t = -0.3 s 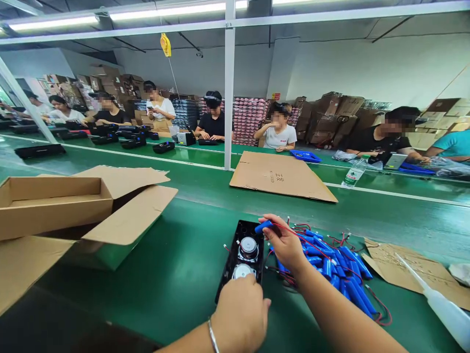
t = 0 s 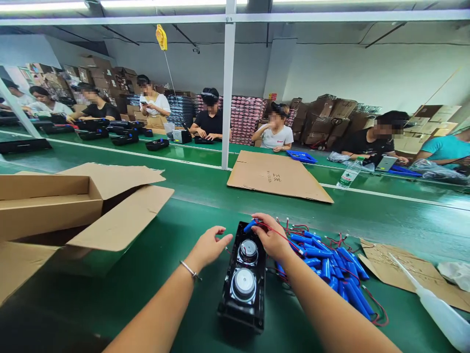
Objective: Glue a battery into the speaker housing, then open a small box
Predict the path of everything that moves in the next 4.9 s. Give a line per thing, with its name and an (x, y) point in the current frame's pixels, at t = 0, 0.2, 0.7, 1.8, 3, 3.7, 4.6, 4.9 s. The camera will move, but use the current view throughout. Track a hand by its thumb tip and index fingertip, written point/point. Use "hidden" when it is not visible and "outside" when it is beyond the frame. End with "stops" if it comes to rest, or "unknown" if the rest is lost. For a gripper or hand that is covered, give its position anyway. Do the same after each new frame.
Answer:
white plastic glue bottle: (443, 314) (443, 314) (443, 314) hidden (246, 225) (241, 223) stops
left hand: (231, 238)/(226, 233) (238, 251)/(236, 234) (238, 250)/(238, 235) (238, 246)/(238, 235) (241, 260)/(239, 236) stops
right hand: (254, 228)/(252, 219) (249, 228)/(247, 222) (248, 228)/(242, 225) unknown

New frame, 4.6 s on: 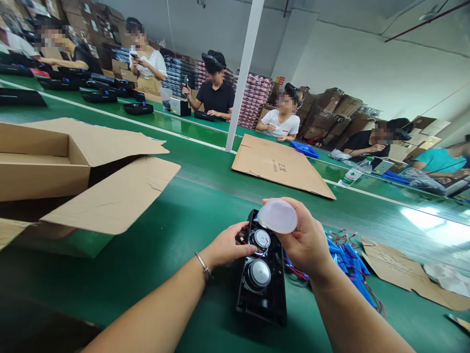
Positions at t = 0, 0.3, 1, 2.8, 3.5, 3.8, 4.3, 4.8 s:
black speaker housing: (261, 269) (261, 269) (259, 267) (264, 266) (262, 187) (272, 148) (290, 137) (290, 137)
blue battery with wires: (257, 216) (257, 216) (257, 216) (257, 216) (264, 167) (276, 142) (286, 137) hidden
white plastic glue bottle: (278, 216) (280, 217) (289, 218) (424, 298) (434, 311) stops
left hand: (256, 250)/(249, 225) (256, 250)/(250, 225) (249, 249)/(249, 224) (248, 223)/(247, 230) (230, 211)/(231, 219) (231, 215)/(229, 221) (237, 221)/(233, 221) (242, 227)/(236, 225)
right hand: (274, 224)/(274, 203) (278, 227)/(277, 204) (282, 227)/(286, 204) (406, 285)/(439, 285) (265, 203)/(267, 201) (254, 173)/(258, 170) (291, 228)/(276, 222) (303, 238)/(301, 229)

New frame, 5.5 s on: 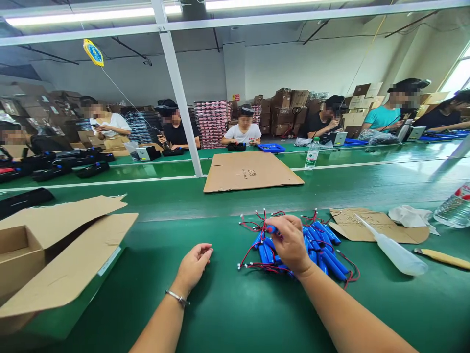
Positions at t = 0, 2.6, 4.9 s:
small cardboard box: (19, 257) (136, 209) (202, 280)
left hand: (213, 250)/(212, 248) outside/(9, 248) (147, 292)/(154, 260)
right hand: (271, 230)/(267, 224) (267, 228)/(269, 205) (229, 254)/(224, 252)

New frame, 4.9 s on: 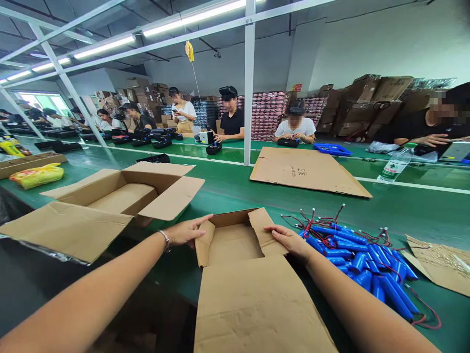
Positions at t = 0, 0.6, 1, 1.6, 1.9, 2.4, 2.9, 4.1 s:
small cardboard box: (236, 247) (237, 246) (238, 244) (238, 245) (237, 245) (234, 245) (243, 241) (242, 231)
left hand: (207, 234)/(209, 216) (201, 230)/(200, 236) (201, 228)/(204, 236) unknown
right hand: (271, 232)/(263, 230) (275, 227)/(270, 219) (274, 227)/(270, 219) (272, 231)/(268, 222) (274, 231)/(268, 222) (260, 244)/(266, 233) (306, 228)/(301, 212) (276, 232)/(281, 240)

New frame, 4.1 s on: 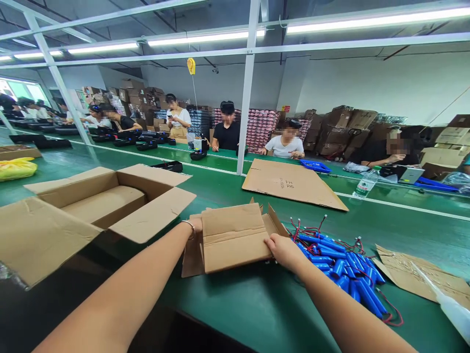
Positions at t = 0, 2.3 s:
small cardboard box: (235, 237) (218, 265)
right hand: (268, 239)/(272, 247) (260, 197)/(261, 196)

